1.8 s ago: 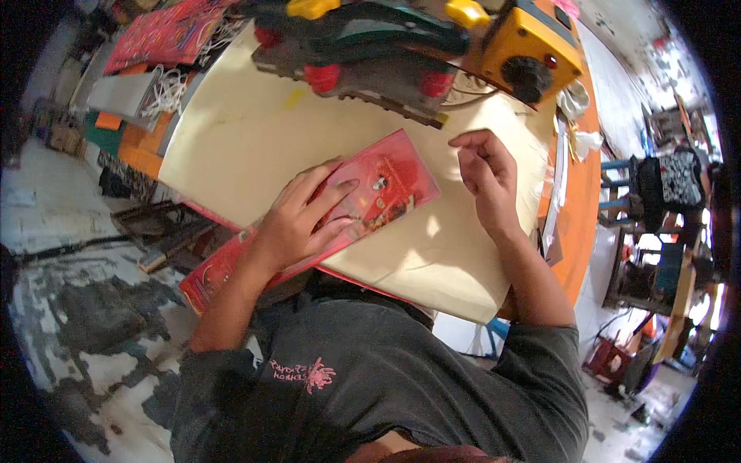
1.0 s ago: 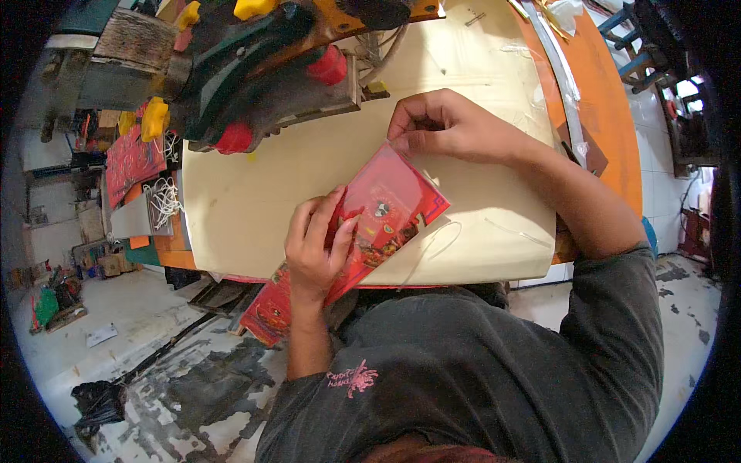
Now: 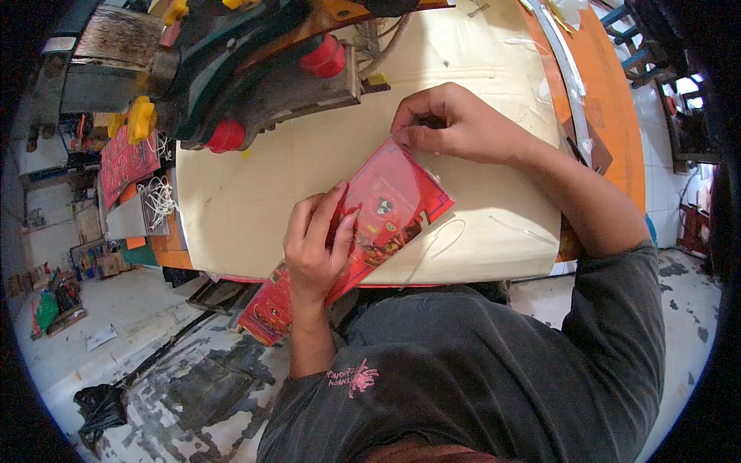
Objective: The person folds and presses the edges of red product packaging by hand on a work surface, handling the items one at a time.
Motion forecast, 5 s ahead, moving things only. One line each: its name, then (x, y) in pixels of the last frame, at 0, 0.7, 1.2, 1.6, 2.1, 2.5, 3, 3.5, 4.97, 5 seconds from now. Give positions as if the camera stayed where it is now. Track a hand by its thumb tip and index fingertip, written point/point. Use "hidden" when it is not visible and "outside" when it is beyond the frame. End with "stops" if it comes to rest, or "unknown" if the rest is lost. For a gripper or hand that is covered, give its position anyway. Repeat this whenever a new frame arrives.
long red printed package in clear plastic sleeve: (344, 241) (343, 242) (343, 244) (346, 241) (342, 244) (320, 238) (311, 228) (312, 229) (321, 232) (322, 230)
left hand: (351, 214)/(341, 184) (354, 214)/(344, 185) (356, 214)/(346, 184) (360, 215)/(348, 185) (362, 218)/(349, 186) (317, 212)/(306, 185) (311, 195)/(301, 170) (312, 195)/(303, 168) (332, 196)/(321, 168) (334, 196)/(323, 168)
right hand: (404, 141)/(400, 140) (404, 135)/(404, 134) (406, 135)/(407, 134) (402, 145)/(413, 132) (400, 140)/(413, 129) (403, 146)/(408, 144) (413, 174)/(416, 167) (422, 170)/(417, 166) (432, 96)/(437, 87) (431, 97)/(436, 87)

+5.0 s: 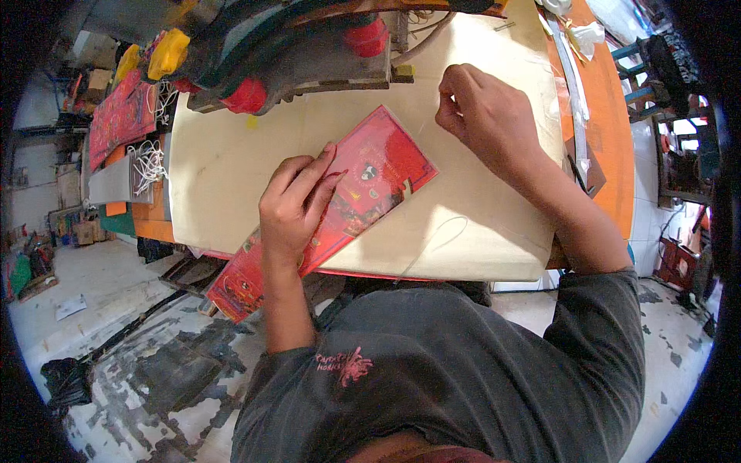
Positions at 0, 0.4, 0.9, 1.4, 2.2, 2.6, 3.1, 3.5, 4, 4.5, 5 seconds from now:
long red printed package in clear plastic sleeve: (321, 213) (323, 218) (324, 218) (323, 217) (329, 229) (320, 217) (320, 218) (320, 218) (344, 212) (360, 219) (363, 220)
left hand: (337, 180)/(331, 150) (345, 186)/(343, 154) (342, 187)/(340, 155) (344, 191)/(345, 160) (353, 204)/(353, 171) (336, 179)/(333, 148) (337, 179)/(333, 149) (335, 182)/(332, 149) (351, 173)/(355, 138) (370, 182)/(375, 145) (373, 183)/(379, 147)
right hand: (449, 97)/(456, 89) (442, 113)/(430, 103) (438, 163)/(437, 152) (445, 131)/(435, 128) (453, 89)/(469, 92) (464, 222)/(471, 198) (427, 286)/(410, 261) (506, 291)/(516, 268) (511, 271)/(515, 255) (503, 223)/(520, 161) (510, 223)/(534, 175)

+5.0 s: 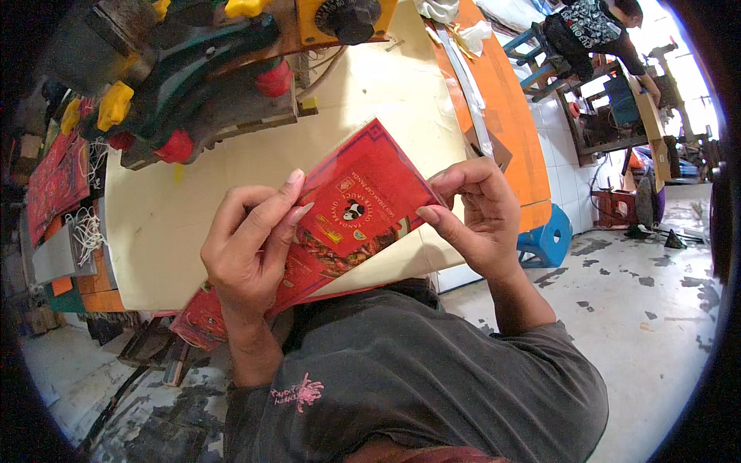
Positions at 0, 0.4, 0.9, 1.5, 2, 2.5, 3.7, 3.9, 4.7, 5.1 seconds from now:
long red printed package in clear plastic sleeve: (295, 241) (296, 239) (305, 249) (300, 249) (299, 246) (303, 249) (297, 247) (298, 247) (303, 254) (281, 267)
left hand: (297, 207)/(296, 173) (300, 208)/(297, 173) (312, 217)/(311, 183) (308, 215)/(310, 184) (299, 212)/(301, 184) (303, 214)/(307, 186) (288, 210)/(287, 181) (285, 207)/(286, 179) (297, 217)/(310, 185) (327, 227)/(342, 194)
right hand: (426, 212)/(437, 165) (423, 212)/(427, 174) (429, 180)/(425, 177) (462, 144)/(455, 147) (444, 164)/(433, 175) (414, 185)/(418, 183) (399, 228)/(402, 235) (398, 247)/(402, 240) (402, 213)/(386, 212) (425, 186)/(401, 174)

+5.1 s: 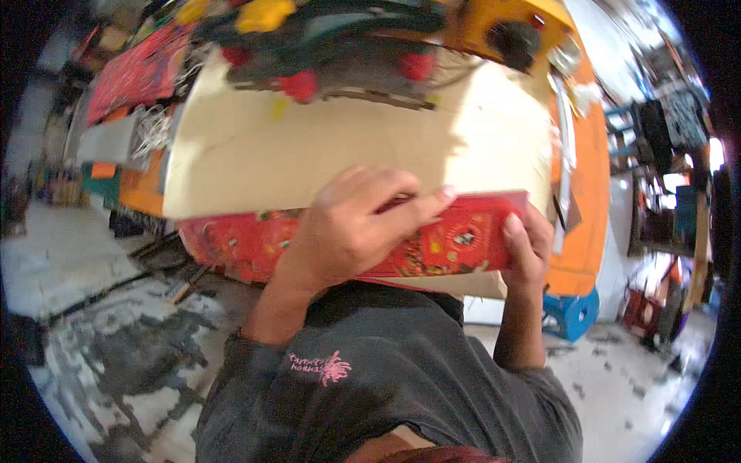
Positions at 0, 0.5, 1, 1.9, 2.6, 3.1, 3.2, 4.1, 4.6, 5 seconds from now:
long red printed package in clear plastic sleeve: (353, 240) (306, 175) (234, 185) (186, 163) (348, 245) (371, 240) (371, 238) (338, 282) (320, 262) (296, 238)
left hand: (414, 220)/(443, 196) (230, 231)/(229, 218) (175, 196)/(176, 168) (173, 205)/(174, 182) (302, 253)/(295, 244) (316, 251)/(309, 246) (317, 250)/(310, 248) (340, 253)/(336, 237) (320, 221)/(317, 202) (293, 170)/(294, 134)
right hand: (510, 218)/(491, 198) (545, 200)/(542, 174) (439, 257)/(440, 240) (431, 236)/(423, 231) (445, 277)/(478, 159) (435, 236)/(439, 192) (432, 237)/(432, 196) (374, 289)/(355, 250) (377, 272)/(354, 248) (405, 267)/(383, 232)

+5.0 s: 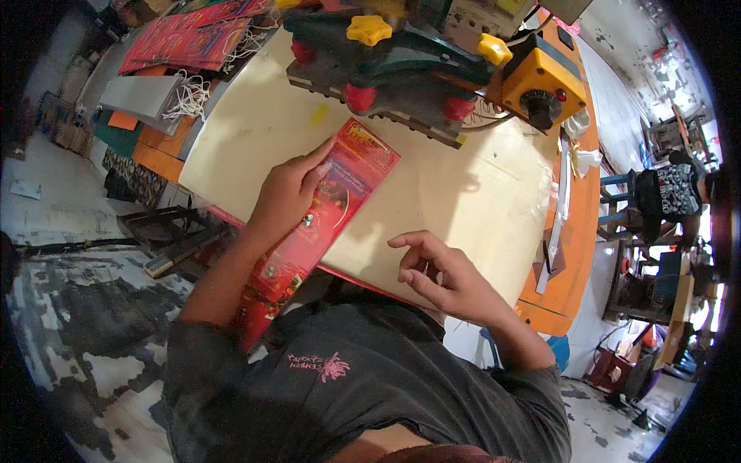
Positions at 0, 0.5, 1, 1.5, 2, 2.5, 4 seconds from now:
long red printed package in clear plastic sleeve: (310, 231) (312, 236) (322, 238) (332, 236) stops
left hand: (325, 168)/(334, 136) (346, 175)/(340, 141) (359, 171)/(352, 135) (365, 162)/(354, 127) (367, 159)/(356, 124) stops
right hand: (411, 276)/(397, 241) (398, 233)/(387, 194) (383, 213)/(385, 154) (384, 202)/(386, 146) (388, 196)/(387, 150) stops

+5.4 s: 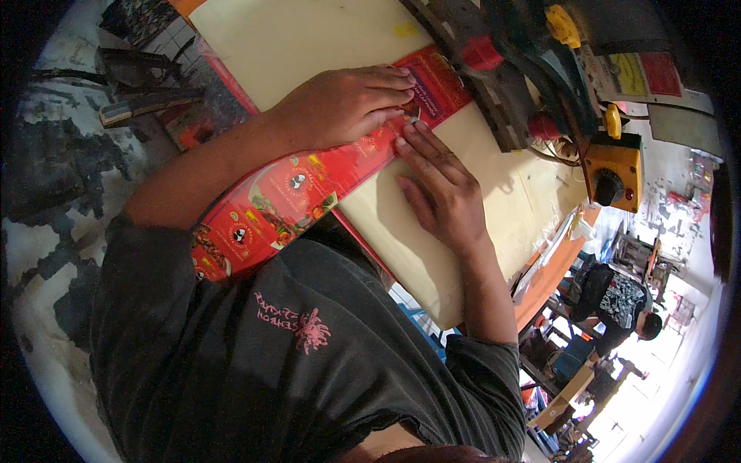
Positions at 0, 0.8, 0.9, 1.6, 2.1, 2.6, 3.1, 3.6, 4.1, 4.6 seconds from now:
long red printed package in clear plastic sleeve: (338, 160) (339, 160) (339, 160) (340, 160) (340, 160) (339, 159) (337, 159) (341, 153) (346, 150) (357, 161)
right hand: (404, 180)/(402, 141) (405, 177)/(401, 140) (405, 177)/(401, 139) (406, 177)/(401, 138) (405, 177)/(401, 139) (406, 175)/(402, 138) (402, 175)/(419, 119) (401, 171)/(431, 112) (422, 156)/(449, 127) (451, 142)/(472, 137)

